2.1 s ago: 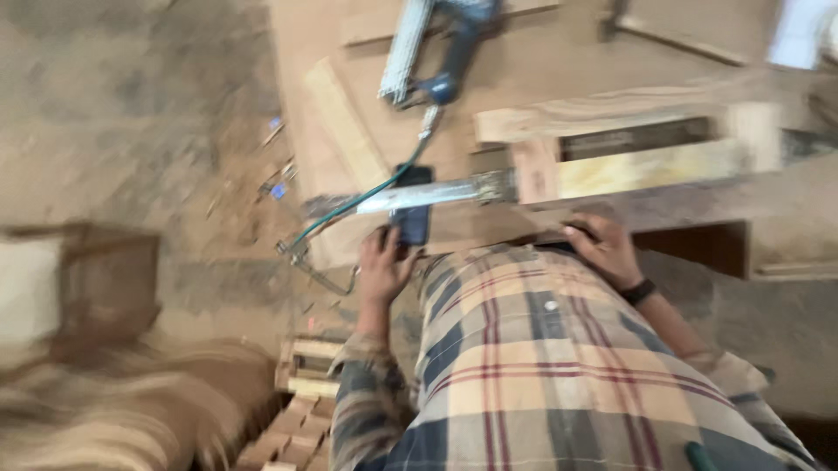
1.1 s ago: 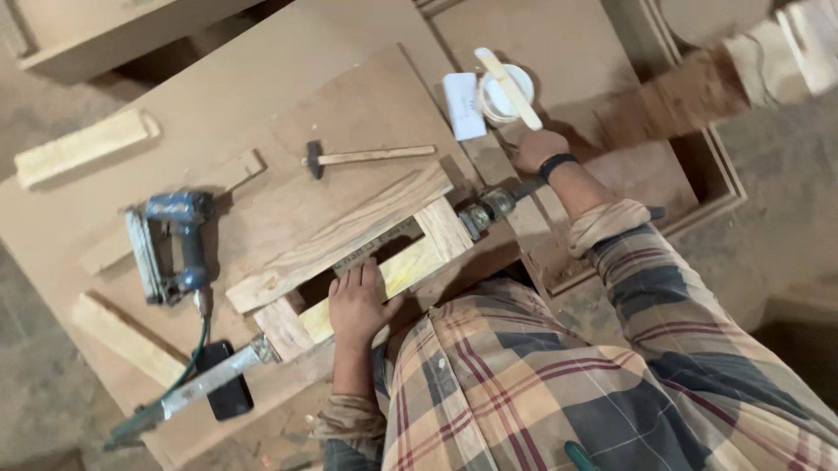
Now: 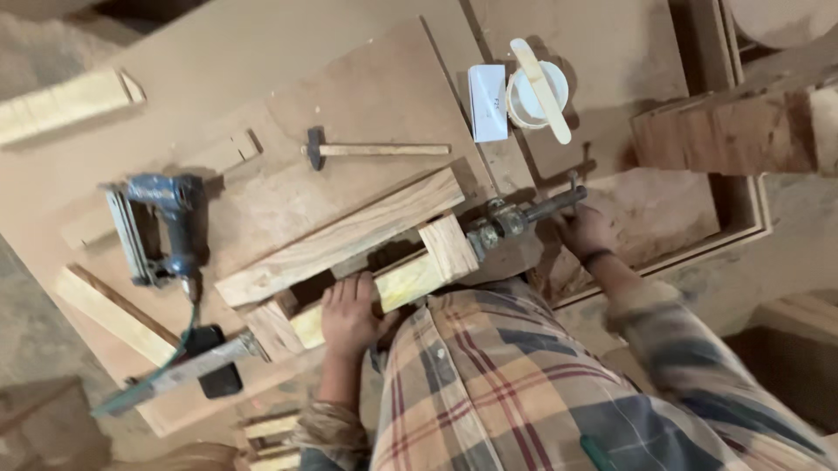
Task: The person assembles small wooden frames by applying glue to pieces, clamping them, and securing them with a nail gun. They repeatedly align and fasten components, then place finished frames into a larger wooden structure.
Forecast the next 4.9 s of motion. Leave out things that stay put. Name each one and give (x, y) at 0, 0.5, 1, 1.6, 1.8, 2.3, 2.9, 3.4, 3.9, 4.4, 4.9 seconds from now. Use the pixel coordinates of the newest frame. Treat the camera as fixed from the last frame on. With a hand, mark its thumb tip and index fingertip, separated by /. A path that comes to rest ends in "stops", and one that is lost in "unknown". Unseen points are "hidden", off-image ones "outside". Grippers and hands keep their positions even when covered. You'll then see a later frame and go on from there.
rectangular wooden frame: (367, 290) (366, 290) (362, 284) (362, 281) (363, 284) (372, 279) (257, 280) (184, 233) (73, 372) (79, 402) (49, 430)
long metal bar clamp: (360, 298) (360, 291) (354, 281) (352, 275) (354, 275) (381, 250) (354, 281) stops
dark spacer board with pale strip: (360, 266) (360, 266) (360, 266) (360, 266) (360, 266) (360, 266) (338, 249) (281, 237) (356, 127) (330, 177) (330, 177)
left hand: (400, 309)/(369, 272) (394, 307)/(366, 270) (392, 302)/(365, 262) (393, 299)/(365, 261) (395, 299)/(367, 260) (406, 294)/(377, 258) (250, 327)/(286, 252) (196, 245)/(237, 206) (51, 351)/(135, 339) (96, 384)/(157, 355) (93, 420)/(142, 382)
right hand: (544, 208)/(556, 206) (562, 197)/(557, 187) (623, 215)/(597, 232) (563, 167)/(548, 169) (573, 194)/(594, 182) (583, 189)/(582, 185) (390, 318)/(323, 210) (311, 307)/(296, 240) (367, 179)/(394, 114) (257, 292)/(241, 258) (289, 389)/(232, 358)

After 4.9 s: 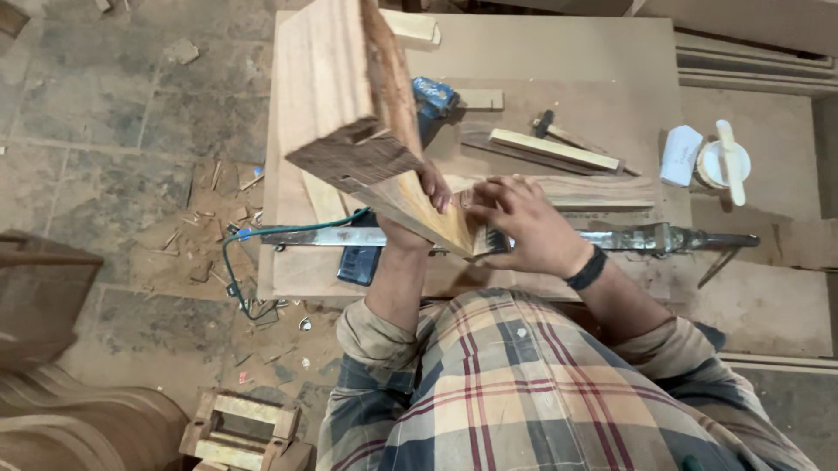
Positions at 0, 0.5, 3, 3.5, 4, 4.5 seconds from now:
rectangular wooden frame: (386, 157) (319, 233) hidden (244, 426) stops
left hand: (381, 183)/(422, 180) (335, 301)/(333, 275) outside outside outside outside
right hand: (487, 264)/(474, 209) (437, 311)/(425, 287) unknown

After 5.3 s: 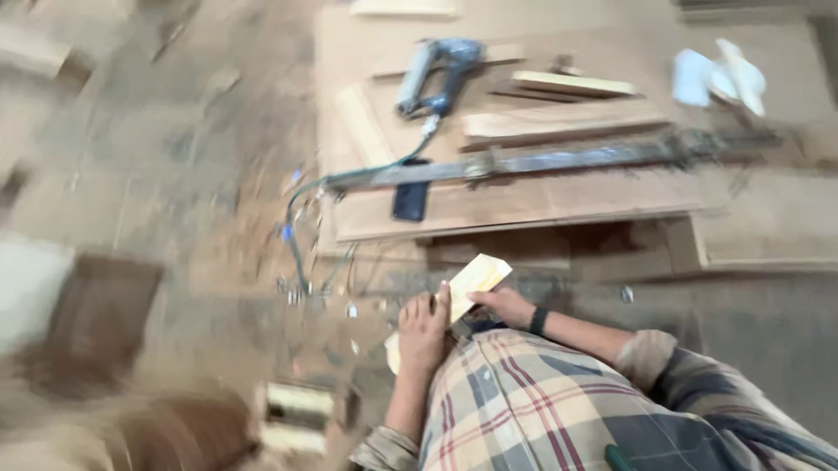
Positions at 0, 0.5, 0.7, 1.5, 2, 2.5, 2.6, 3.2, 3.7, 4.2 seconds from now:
yellowish wooden slats: (452, 304) (553, 309) (561, 274) (553, 131) (559, 123) stops
slotted wooden block: hidden hidden hidden outside outside (579, 205) (570, 208) (577, 198) (586, 194) (581, 201)
slotted wooden block: hidden hidden hidden outside outside (579, 216) (571, 221) (560, 202) (563, 196) (543, 204)
left hand: (447, 323)/(443, 283) (503, 316)/(508, 280) (521, 282)/(526, 246) (528, 149)/(524, 112) (595, 187)/(583, 170) (579, 237)/(547, 201) (572, 236)/(540, 204) (577, 223)/(543, 175) (570, 223)/(567, 175) (547, 230)/(541, 182)
right hand: (467, 297)/(460, 292) (585, 310)/(572, 307) (578, 277)/(566, 272) outside outside (597, 220)/(570, 223) (602, 209)/(575, 200) (589, 220)/(600, 194) (679, 187)/(685, 174) (592, 201)/(589, 196)

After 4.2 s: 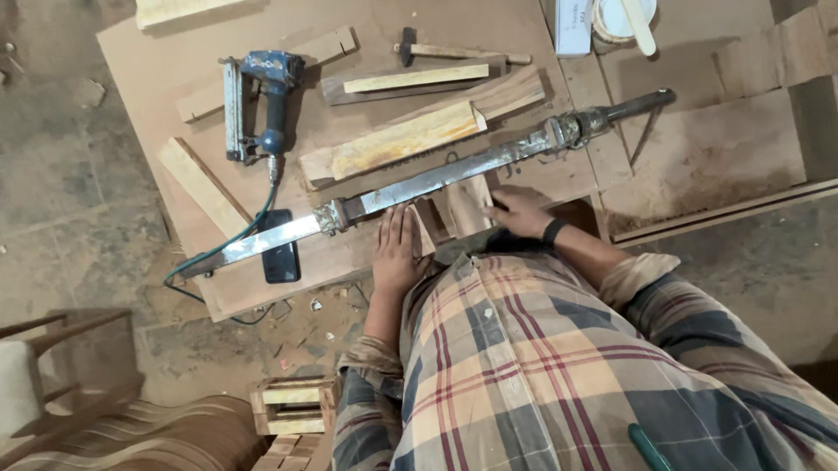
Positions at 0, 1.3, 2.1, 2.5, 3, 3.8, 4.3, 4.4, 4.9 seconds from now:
slotted wooden block: (419, 229) (416, 230) (431, 217) (437, 215) (433, 217) (439, 211) (440, 220) stops
flat wooden glue stick: (638, 20) (638, 20) (638, 20) outside (641, 19) (637, 82) (473, 249) (467, 255) (442, 259)
left hand: (432, 253)/(408, 207) (429, 258)/(402, 218) (453, 241)/(438, 192) (447, 241)/(438, 192) (449, 244)/(436, 195) (452, 222)/(433, 181) (443, 199)/(433, 169) stops
right hand: (475, 207)/(478, 193) (474, 231)/(482, 180) (581, 153)/(585, 135) (623, 33)/outside (652, 24)/(652, 17) (656, 95)/(647, 86) (497, 268)/(496, 254) (486, 278)/(485, 264) (455, 296)/(456, 278)

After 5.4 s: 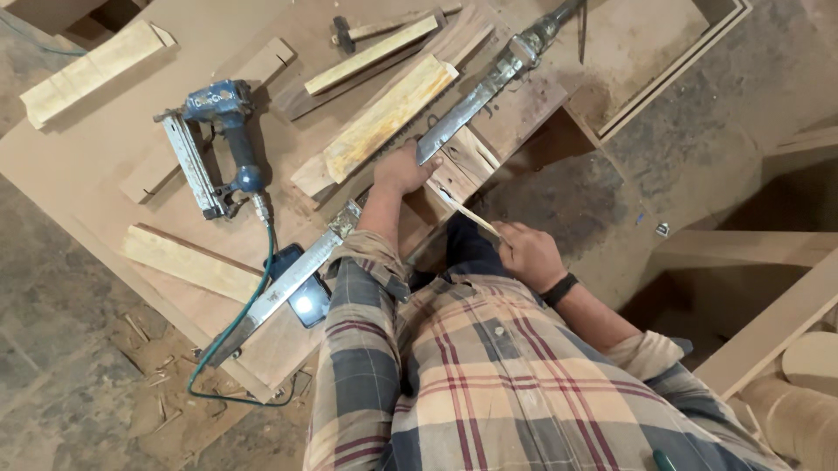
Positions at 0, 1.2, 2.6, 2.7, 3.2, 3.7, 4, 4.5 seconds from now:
flat wooden glue stick: (471, 216) (511, 176) (514, 183) (526, 193) (523, 181) (516, 179) (530, 194) (516, 184)
left hand: (444, 159)/(416, 139) (447, 156)/(415, 146) (452, 153)/(427, 121) (451, 153)/(427, 121) (451, 153)/(424, 125) stops
right hand: (505, 243)/(494, 227) (535, 201)/(527, 187) (536, 209)/(526, 191) (545, 216)/(535, 196) (540, 208)/(525, 191) (527, 216)/(524, 192) (532, 220)/(526, 198) (536, 216)/(526, 194)

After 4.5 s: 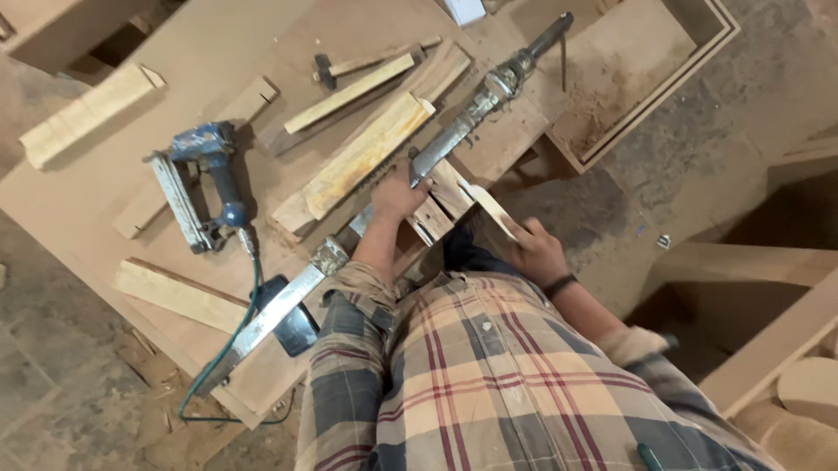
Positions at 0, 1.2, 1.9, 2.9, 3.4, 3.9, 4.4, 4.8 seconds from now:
flat wooden glue stick: (495, 212) (486, 230) (482, 225) (489, 208) (486, 209) (493, 211) (485, 231) (492, 236)
right hand: (517, 241)/(507, 219) (499, 250)/(487, 229) (498, 249)/(488, 228) (506, 234)/(497, 213) (501, 237)/(496, 217) (516, 244)/(509, 220) (498, 251)/(489, 230) (508, 257)/(501, 234)

